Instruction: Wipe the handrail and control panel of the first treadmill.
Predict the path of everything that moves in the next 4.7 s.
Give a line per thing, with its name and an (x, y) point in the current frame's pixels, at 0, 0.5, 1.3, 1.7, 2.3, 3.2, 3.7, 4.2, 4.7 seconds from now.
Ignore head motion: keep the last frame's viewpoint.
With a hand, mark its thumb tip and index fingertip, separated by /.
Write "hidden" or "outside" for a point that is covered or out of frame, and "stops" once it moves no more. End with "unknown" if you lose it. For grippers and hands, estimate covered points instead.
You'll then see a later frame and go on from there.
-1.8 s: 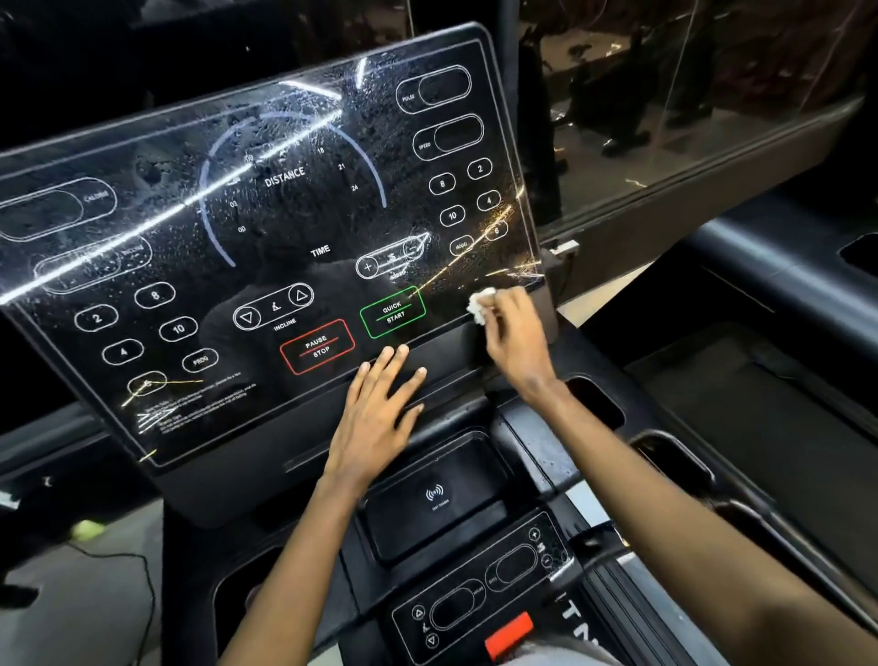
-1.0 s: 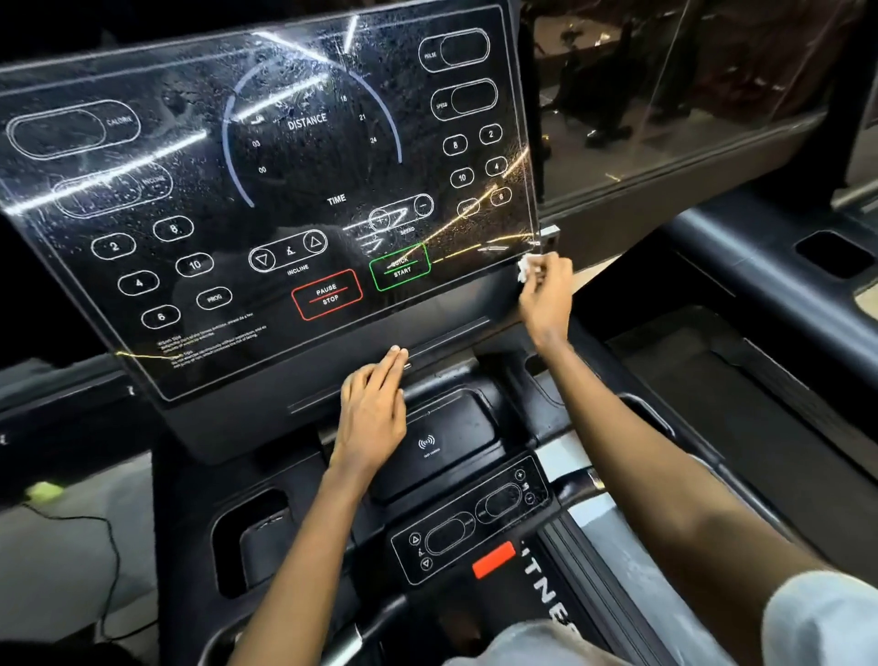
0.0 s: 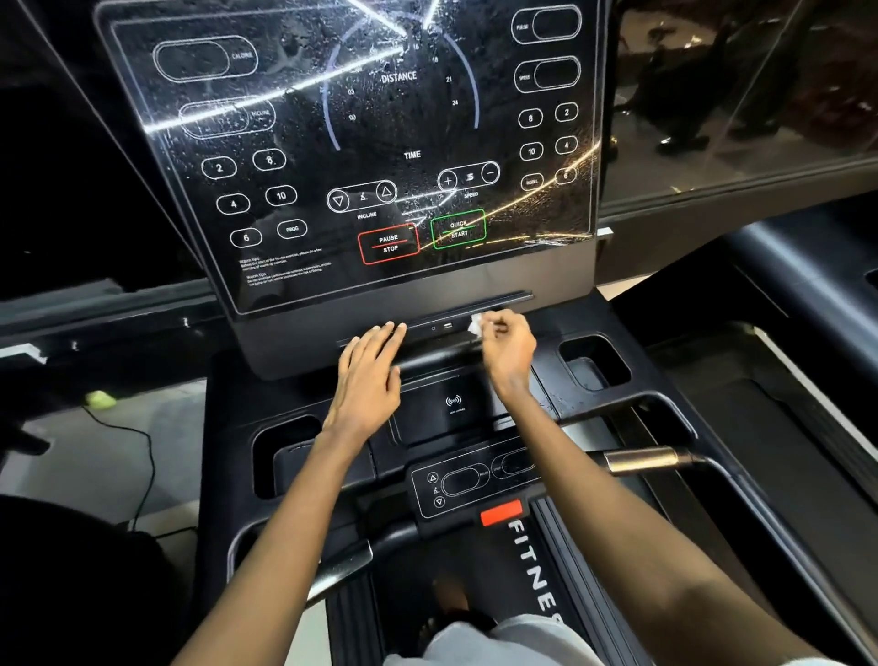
crumpled white wipe: (476, 325) (473, 373) (365, 440) (361, 457) (384, 415) (423, 360) (511, 359) (520, 384) (503, 395)
left hand: (391, 369)/(397, 325) (411, 438)/(408, 416) (396, 501)/(379, 469) (374, 507)/(364, 491) (383, 482)/(345, 463) (387, 466)/(341, 448) (447, 425)/(438, 418) (491, 444)/(464, 436) (484, 444)/(452, 440)
right hand: (490, 325)/(483, 323) (479, 377)/(472, 379) (375, 431)/(370, 434) (377, 450)/(367, 458) (397, 409)/(390, 417) (449, 370)/(422, 361) (526, 365)/(518, 368) (531, 385)/(522, 385) (516, 393)/(506, 396)

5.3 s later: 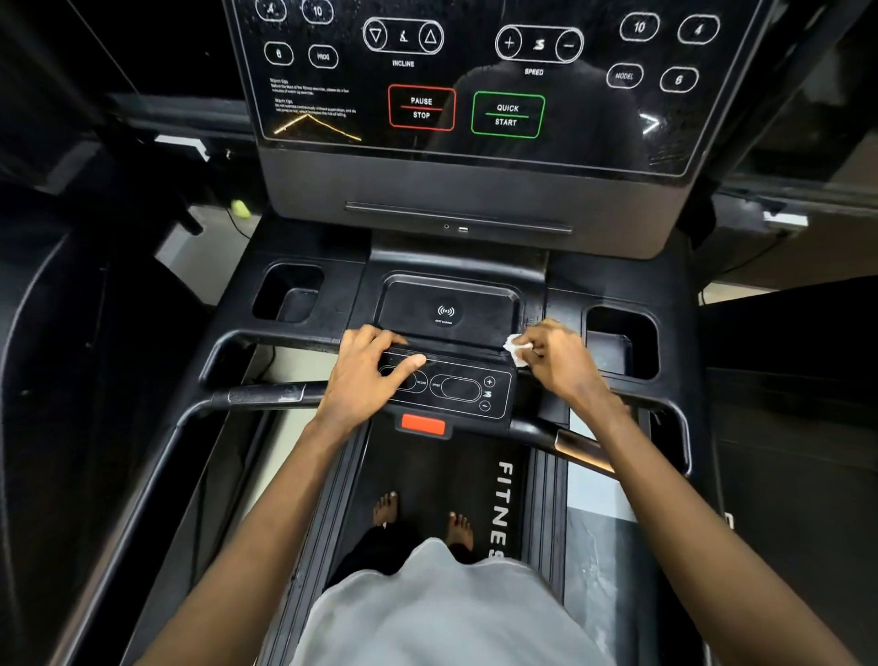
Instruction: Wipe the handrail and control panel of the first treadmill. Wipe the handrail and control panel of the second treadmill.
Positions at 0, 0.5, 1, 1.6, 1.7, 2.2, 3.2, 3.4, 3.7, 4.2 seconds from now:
crumpled white wipe: (517, 349) (518, 357) (487, 367) (368, 359) (375, 382) (394, 413) (765, 656) outside outside hidden
left hand: (421, 357)/(405, 345) (402, 352)/(399, 340) (360, 348)/(377, 331) (322, 380)/(337, 378) (328, 383)/(337, 382) (338, 391)/(341, 379) (446, 373)/(459, 345) (566, 432)/(589, 407) (820, 658)/(872, 635) outside
right hand: (531, 348)/(522, 344) (523, 362)/(517, 359) (490, 374)/(487, 361) (370, 375)/(370, 361) (379, 390)/(377, 377) (397, 419)/(399, 413) (734, 651)/(779, 629) outside outside unknown

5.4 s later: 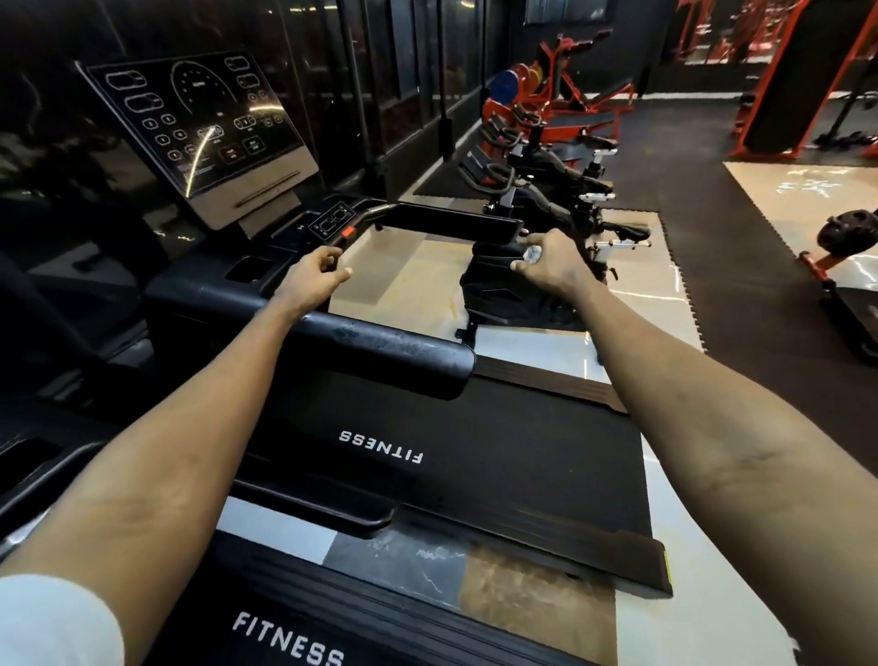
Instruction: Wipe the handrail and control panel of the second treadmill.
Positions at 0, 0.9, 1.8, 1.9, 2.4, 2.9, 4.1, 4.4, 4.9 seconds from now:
crumpled white wipe: (531, 254) (513, 203) (429, 181) (414, 186) (344, 218) (348, 293) (398, 328) (415, 337) (428, 341)
left hand: (351, 272)/(343, 254) (383, 249)/(369, 239) (354, 251)/(333, 250) (349, 258)/(327, 259) (328, 305)/(306, 313) (398, 354)/(386, 373) (457, 356)/(452, 366) (458, 358)/(453, 370) (470, 371)/(462, 376)
right hand: (514, 265)/(523, 246) (504, 213)/(503, 201) (427, 189)/(419, 183) (415, 194)/(406, 189) (349, 227)/(338, 225) (352, 292)/(348, 301) (395, 322)/(393, 331) (407, 326)/(408, 336) (426, 334)/(420, 345)

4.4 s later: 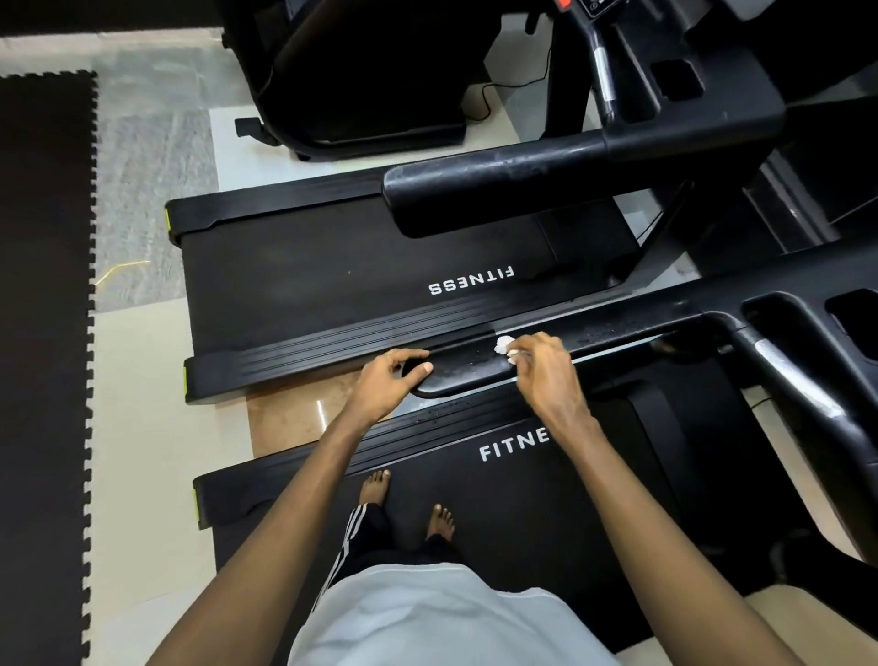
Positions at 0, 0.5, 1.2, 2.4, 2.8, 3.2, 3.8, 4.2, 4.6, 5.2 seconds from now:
crumpled white wipe: (506, 346) (483, 351) (441, 359) (453, 341) (478, 334) (427, 348) (433, 351) (457, 358) (470, 348) (513, 328)
left hand: (430, 366)/(430, 356) (405, 365)/(413, 357) (403, 367)/(408, 358) (390, 345)/(398, 342) (413, 360)/(417, 361) (399, 355)/(405, 357) (406, 346)/(417, 344) (444, 370)/(441, 347) (448, 378)/(438, 346) (469, 380)/(439, 342)
right hand: (529, 350)/(518, 344) (493, 354)/(489, 338) (445, 364)/(446, 353) (455, 339)/(451, 342) (478, 333)/(477, 339) (436, 344)/(434, 348) (445, 345)/(441, 346) (473, 355)/(469, 350) (482, 346)/(478, 343) (525, 321)/(519, 322)

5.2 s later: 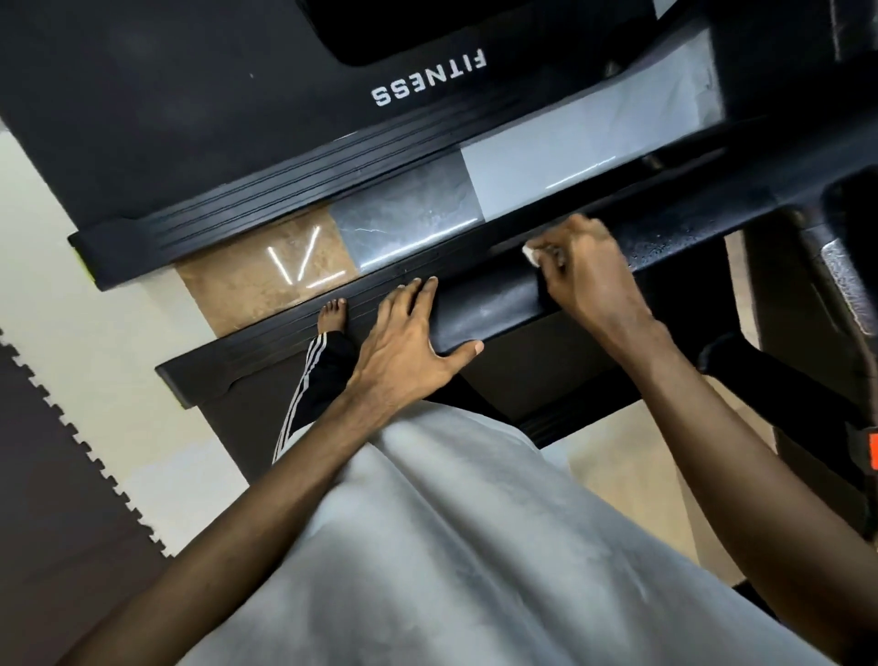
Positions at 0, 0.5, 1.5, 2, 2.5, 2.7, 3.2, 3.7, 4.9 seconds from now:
crumpled white wipe: (531, 254) (530, 247) (490, 238) (561, 225) (588, 247) (624, 239) (647, 241) (658, 246) (533, 225)
left hand: (478, 341)/(429, 276) (486, 335)/(431, 283) (440, 278)/(429, 278) (503, 300)/(457, 269) (519, 310)/(482, 263) (535, 322)/(498, 264) (555, 315)/(513, 253) (562, 314)/(515, 253) (505, 255)/(476, 254)
right hand: (550, 247)/(539, 243) (545, 235)/(530, 238) (498, 234)/(486, 242) (567, 222)/(557, 225) (603, 249)/(584, 239) (642, 241)/(621, 229) (670, 243)/(653, 231) (673, 255)/(657, 242) (542, 220)/(532, 230)

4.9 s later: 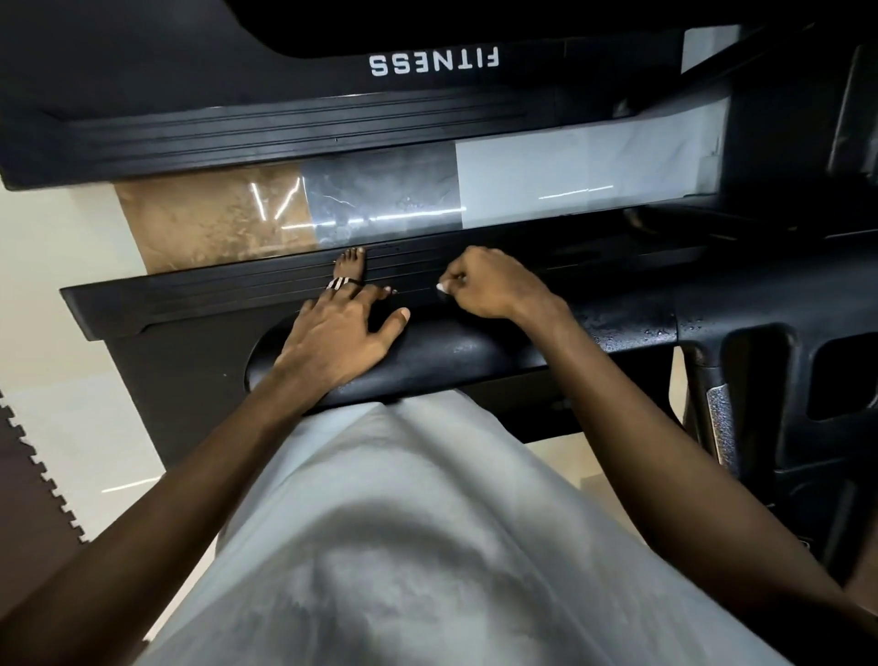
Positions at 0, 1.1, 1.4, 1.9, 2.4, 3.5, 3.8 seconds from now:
crumpled white wipe: (443, 287) (545, 321) (607, 316) (624, 316) (627, 329) (527, 277) (627, 269)
left hand: (401, 314)/(381, 298) (487, 377)/(467, 305) (500, 372)/(481, 317) (520, 380)/(480, 310) stops
right hand: (452, 286)/(443, 291) (562, 328)/(549, 313) (617, 323)/(604, 306) (629, 325)/(607, 310) (631, 337)/(618, 324) (550, 270)/(542, 274) (645, 268)/(628, 267)

